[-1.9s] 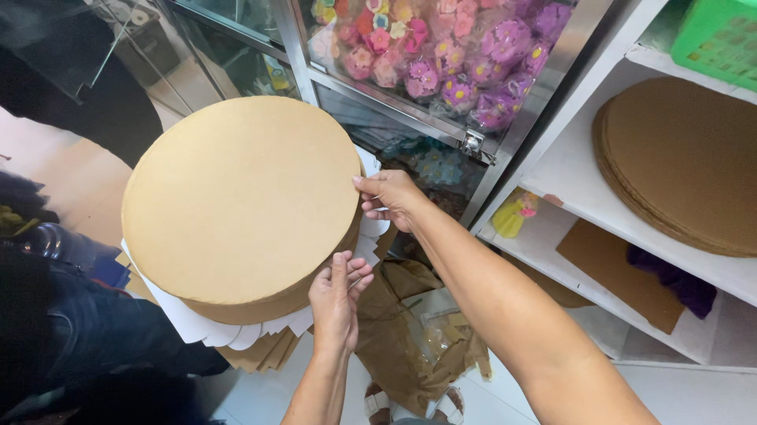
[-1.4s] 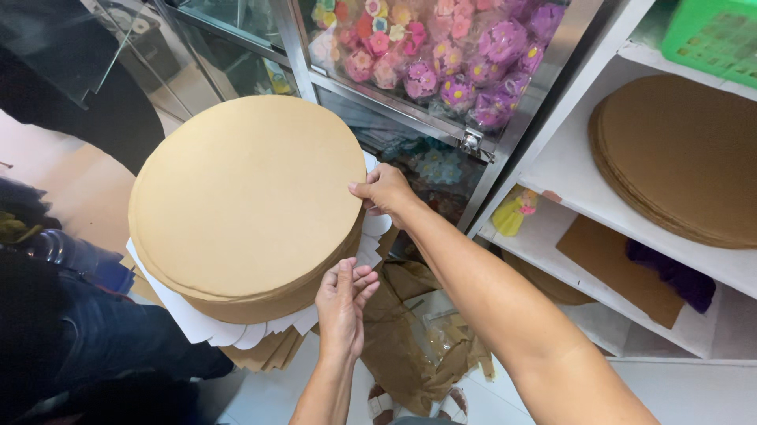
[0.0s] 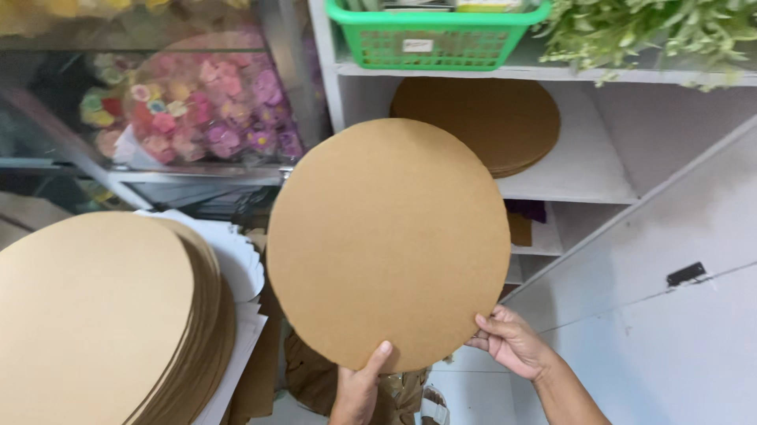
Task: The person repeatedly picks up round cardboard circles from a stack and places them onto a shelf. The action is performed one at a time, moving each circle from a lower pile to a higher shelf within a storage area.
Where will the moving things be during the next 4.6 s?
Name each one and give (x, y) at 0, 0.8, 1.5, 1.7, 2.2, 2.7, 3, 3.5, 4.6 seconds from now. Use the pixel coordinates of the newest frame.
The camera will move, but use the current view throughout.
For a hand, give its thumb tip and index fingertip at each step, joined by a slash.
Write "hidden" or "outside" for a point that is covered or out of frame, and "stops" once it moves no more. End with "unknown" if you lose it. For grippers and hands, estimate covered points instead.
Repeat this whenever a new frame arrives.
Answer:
round brown cardboard circle: (388, 244) (489, 112) (485, 116) (485, 117) (483, 118) (482, 120) (477, 124) stops
left hand: (385, 347)/(363, 319) (441, 137)/(403, 133) (437, 139)/(413, 126) (440, 139)/(420, 132) (449, 141)/(438, 153) (440, 142)/(416, 131) (429, 160)/(405, 151) (406, 140)/(389, 134) (429, 144)/(405, 131)
right hand: (475, 320)/(461, 309) (531, 158)/(535, 158) (515, 149)/(514, 159) (512, 151)/(515, 168) (512, 156)/(514, 174) (513, 153)/(514, 171) (510, 154)/(512, 171) (568, 128)/(560, 141) (543, 148)/(546, 145)

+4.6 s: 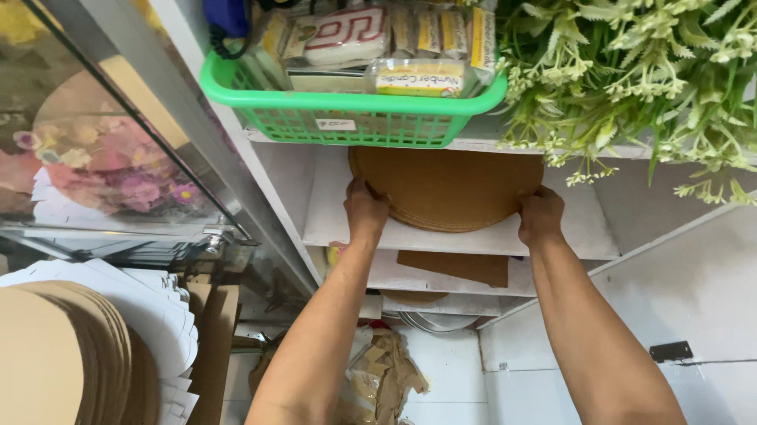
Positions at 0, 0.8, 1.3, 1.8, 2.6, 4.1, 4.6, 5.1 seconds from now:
round brown cardboard circle: (447, 177) (394, 203) (394, 203) (394, 203) (394, 203) hidden hidden hidden
round brown cardboard circle: (26, 360) (26, 360) (26, 360) (28, 376) (105, 385) (448, 173) stops
left hand: (388, 195)/(363, 178) (267, 369)/(252, 341) outside outside outside (404, 202)/(383, 193) (404, 189)/(374, 180) (407, 198)/(408, 212)
right hand: (519, 193)/(523, 187) (325, 306)/(322, 296) (99, 368)/(104, 359) (68, 374)/(85, 371) outside/(126, 405) (509, 224)/(519, 218) (499, 202)/(500, 214) (497, 209)/(499, 221)

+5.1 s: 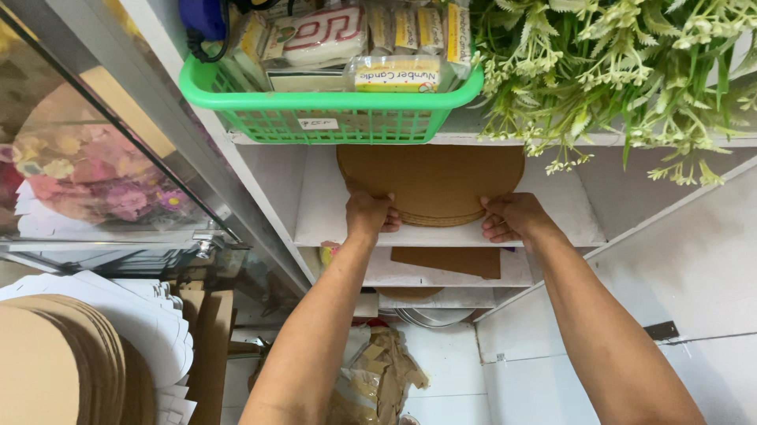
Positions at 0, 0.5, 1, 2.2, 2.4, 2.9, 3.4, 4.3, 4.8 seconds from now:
round brown cardboard circle: (431, 170) (413, 166) stops
round brown cardboard circle: (26, 368) (26, 368) (26, 368) outside outside outside outside outside (302, 298)
left hand: (393, 193)/(394, 207) (368, 224)/(330, 215) (148, 422)/(141, 409) outside outside outside outside outside outside
right hand: (481, 200)/(485, 212) (469, 210)/(470, 223) (196, 331)/(207, 322) (50, 394)/(73, 380) (36, 397)/(53, 392) (18, 396)/(30, 388) (43, 389)/(49, 367) (166, 377)/(166, 360) (417, 336)/(412, 311)

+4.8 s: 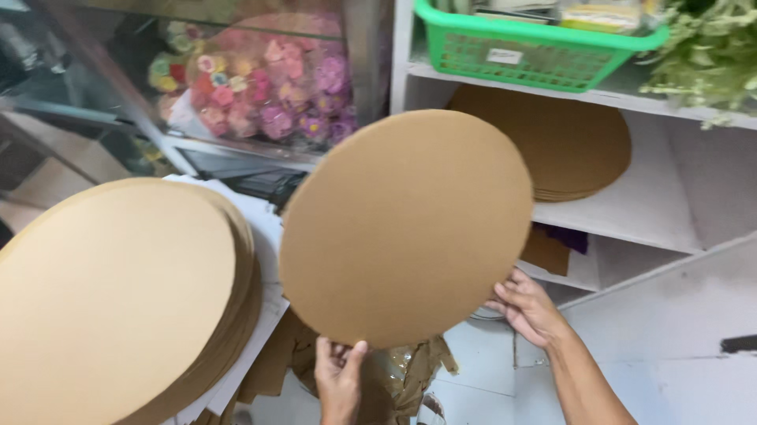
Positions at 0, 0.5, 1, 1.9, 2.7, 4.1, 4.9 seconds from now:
round brown cardboard circle: (406, 229) (547, 178) (547, 140) (545, 141) (545, 133) stops
round brown cardboard circle: (101, 301) (101, 301) (101, 301) (101, 301) (101, 301) (132, 322) (153, 285)
left hand: (361, 345)/(349, 342) (466, 219)/(454, 204) (476, 148)/(461, 142) (479, 146)/(457, 133) (340, 264)/(335, 253) (218, 363)/(232, 359) (284, 376)/(277, 366)
right hand: (495, 289)/(492, 269) (616, 254)/(617, 246) (611, 175)/(613, 180) (600, 176)/(600, 184) (422, 201)/(420, 201) (262, 303)/(277, 299) (325, 288)/(316, 266)

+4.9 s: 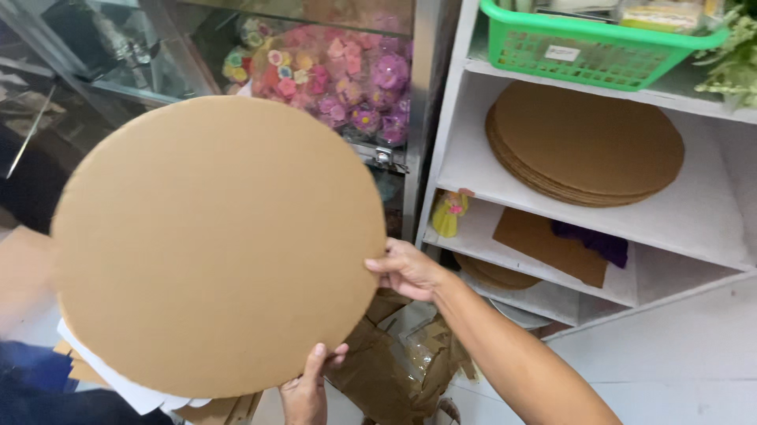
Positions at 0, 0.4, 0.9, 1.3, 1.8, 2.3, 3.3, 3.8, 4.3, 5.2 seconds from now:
round brown cardboard circle: (220, 246) (445, 235) (583, 183) (609, 141) (604, 136) (598, 143) (557, 140) stops
round brown cardboard circle: hidden (218, 227) (218, 227) (218, 227) (218, 227) (218, 227) (218, 227) (207, 258) (220, 262) (425, 230)
left hand: (320, 346)/(314, 337) (413, 344)/(415, 339) (502, 216)/(493, 216) (517, 147)/(502, 147) (525, 138)/(503, 135) (514, 146)/(494, 136) (313, 282)/(314, 279) (253, 312)/(280, 303) (269, 310)/(277, 304) (418, 344)/(422, 343)
right hand: (367, 266)/(357, 248) (529, 299)/(524, 286) (631, 267)/(632, 260) (658, 189)/(661, 198) (644, 172)/(641, 191) (632, 186)/(627, 200) (353, 232)/(355, 236) (292, 238)/(303, 243) (301, 248)/(302, 243) (496, 311)/(480, 299)

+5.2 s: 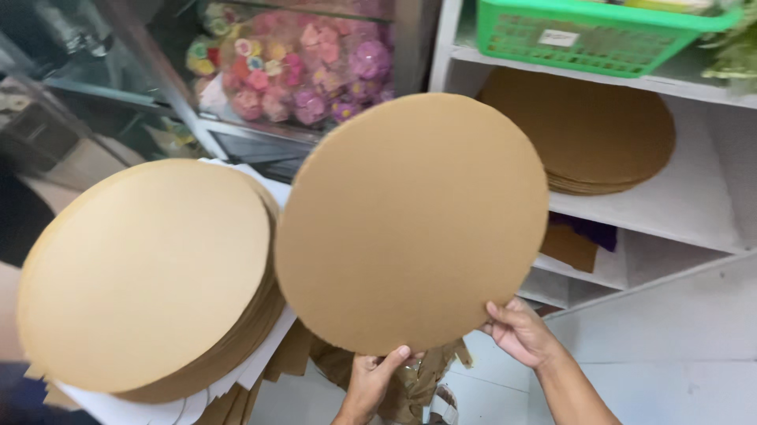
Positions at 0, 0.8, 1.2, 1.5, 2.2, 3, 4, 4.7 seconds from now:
round brown cardboard circle: (412, 224) (582, 128) (580, 129) (578, 132) (566, 123) stops
round brown cardboard circle: (148, 274) (148, 274) (148, 274) (148, 274) (148, 274) (148, 274) (160, 272) (293, 234)
left hand: (408, 347)/(412, 345) (553, 146)/(546, 157) (543, 138)/(530, 151) (537, 143)/(527, 161) (524, 142)/(518, 168) (254, 301)/(270, 296) (204, 333)/(229, 320) (336, 342)/(337, 345)
right hand: (487, 308)/(470, 295) (638, 165)/(634, 161) (624, 158)/(618, 179) (620, 166)/(610, 186) (623, 167)/(613, 190) (304, 238)/(307, 238) (262, 255)/(264, 249) (399, 273)/(382, 262)

